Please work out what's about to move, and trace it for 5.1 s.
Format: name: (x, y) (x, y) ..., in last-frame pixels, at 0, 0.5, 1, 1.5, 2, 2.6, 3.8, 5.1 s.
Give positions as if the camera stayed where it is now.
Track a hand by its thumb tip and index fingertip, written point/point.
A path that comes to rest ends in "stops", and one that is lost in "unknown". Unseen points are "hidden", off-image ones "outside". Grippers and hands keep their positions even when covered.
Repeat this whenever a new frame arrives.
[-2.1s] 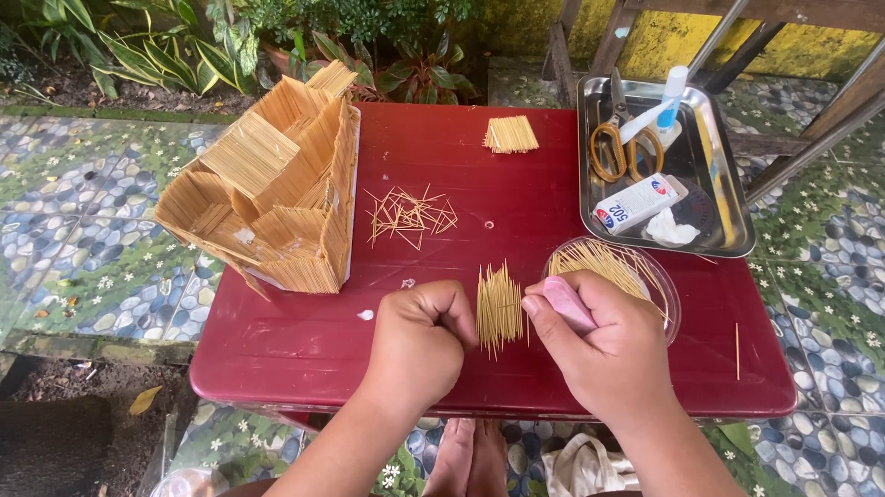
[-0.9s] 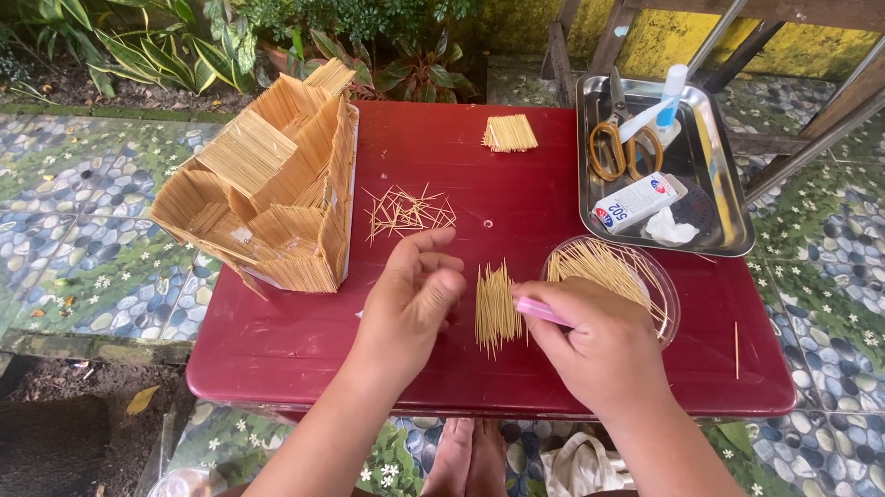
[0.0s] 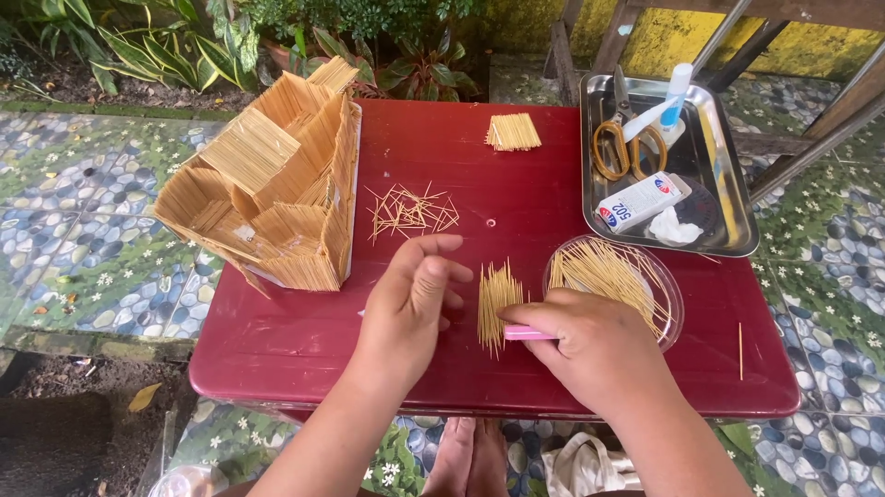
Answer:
pink handheld tool: (530, 333) (582, 296) (560, 313) (545, 322) (547, 320) (621, 281) (598, 283) (541, 311)
left hand: (449, 266)/(459, 247) (482, 306)/(468, 246) (466, 276)/(461, 265) (474, 284)/(473, 270) (476, 284)/(475, 271) (466, 277)/(474, 264) (490, 296)/(497, 284) (515, 324)/(524, 305)
right hand: (515, 337)/(503, 319) (561, 299)/(547, 276) (558, 330)/(581, 352) (547, 335)/(559, 359) (550, 335)/(565, 355) (597, 290)/(615, 297) (562, 295)/(570, 305) (521, 315)/(540, 349)

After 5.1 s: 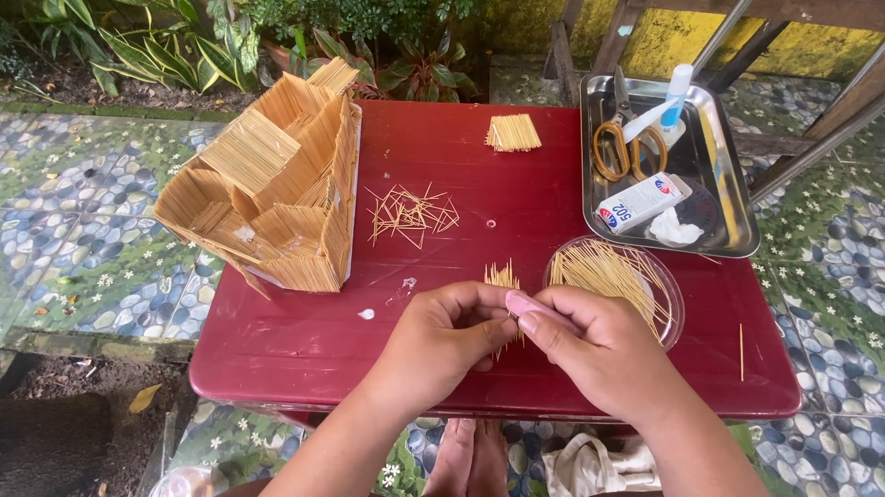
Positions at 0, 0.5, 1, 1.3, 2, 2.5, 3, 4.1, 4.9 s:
pink handheld tool: (541, 312) (556, 286) (552, 296) (557, 295) (546, 305) stops
wooden toothpick: (510, 316) (511, 303) (512, 303) (516, 305) (508, 308) (494, 299) (492, 292) (487, 280) (508, 307)
left hand: (515, 324)/(524, 306) (511, 324)/(511, 307) (511, 322)/(513, 310) (512, 323)/(518, 306) (501, 314)/(512, 307) (493, 305)/(495, 291) (495, 305)/(487, 285) (501, 298)/(509, 275) (511, 323)/(521, 293)
right hand: (520, 316)/(540, 350) (542, 296)/(526, 297) (533, 308)/(535, 324) (538, 299)/(534, 323) (524, 305)/(562, 350) (519, 310)/(550, 351) (514, 318)/(549, 355) (517, 320)/(545, 355) (523, 313)/(554, 351)

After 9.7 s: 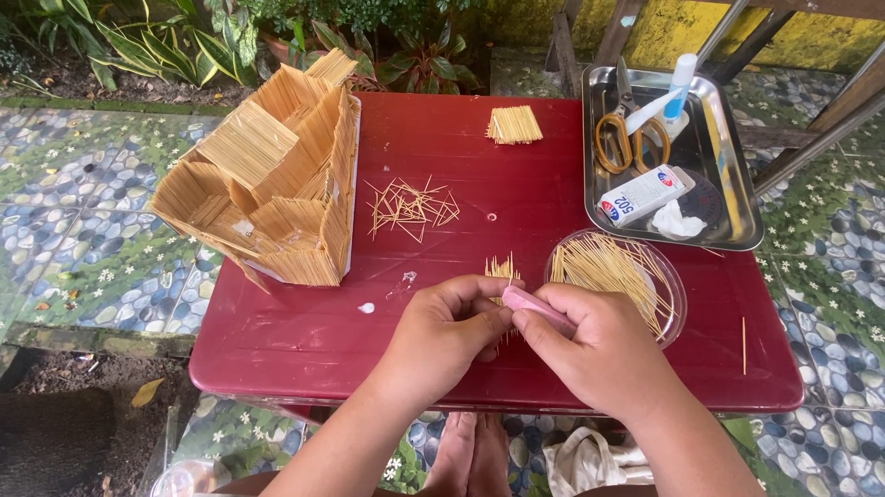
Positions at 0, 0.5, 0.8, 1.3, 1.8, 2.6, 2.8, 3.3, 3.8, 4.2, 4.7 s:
pink handheld tool: (538, 309) (539, 309) (538, 309) (538, 308) (539, 309) (537, 309) (535, 311) (534, 310) (536, 310) (543, 303) (556, 294)
right hand: (521, 315)/(555, 350) (521, 315)/(557, 350) (520, 315)/(558, 351) (520, 315)/(561, 350) (520, 315)/(559, 350) (519, 316)/(557, 351) (518, 317)/(555, 352) (517, 317)/(554, 351) (519, 315)/(553, 350) (526, 307)/(564, 343) (530, 297)/(570, 343)

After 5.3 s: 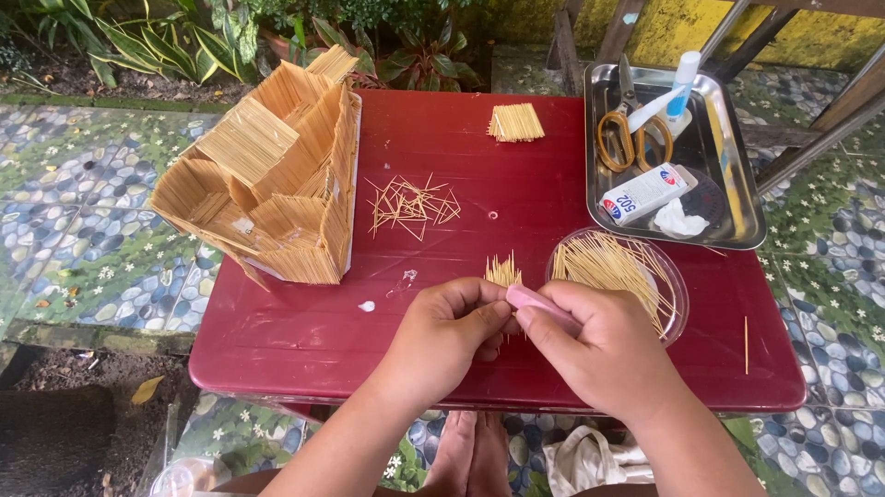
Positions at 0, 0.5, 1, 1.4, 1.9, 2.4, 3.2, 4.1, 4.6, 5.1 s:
pink handheld tool: (543, 306) (547, 299) (548, 301) (551, 297) (553, 295) (550, 298) (550, 298) (550, 297) (555, 291) (555, 291)
left hand: (506, 303)/(517, 311) (513, 311)/(520, 312) (515, 312)/(519, 311) (516, 313)/(517, 311) (519, 317)/(514, 312) (520, 317)/(516, 312) (522, 320)/(514, 311) (523, 320)/(516, 311) (520, 318)/(513, 309) (515, 315)/(510, 308)
right hand: (521, 307)/(547, 348) (527, 303)/(563, 347) (529, 303)/(565, 346) (531, 298)/(574, 343) (532, 295)/(574, 341) (530, 300)/(569, 344) (528, 300)/(570, 343) (528, 298)/(571, 343) (538, 294)/(576, 336) (539, 295)/(575, 335)

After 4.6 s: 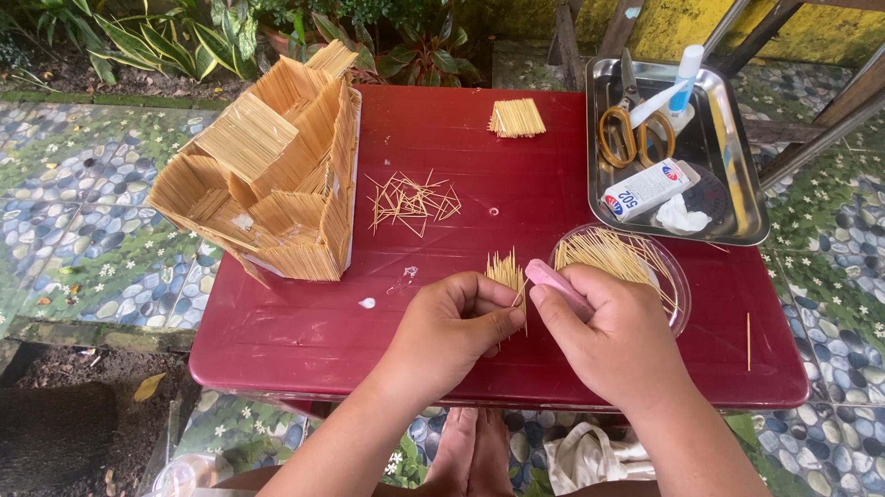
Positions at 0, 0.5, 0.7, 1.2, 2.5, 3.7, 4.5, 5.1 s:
pink handheld tool: (557, 287) (557, 287) (556, 287) (555, 288) (554, 289) (559, 286) (541, 298) (566, 273)
left hand: (521, 315)/(515, 306) (517, 311)/(512, 304) (517, 310)/(512, 304) (518, 309)/(512, 305) (518, 310)/(513, 308) (510, 297)/(510, 306) stops
right hand: (540, 291)/(578, 333) (540, 292)/(577, 332) (540, 292)/(577, 332) (540, 294)/(577, 331) (536, 297)/(572, 333) (538, 292)/(583, 336) (530, 305)/(533, 335) (543, 293)/(548, 326)

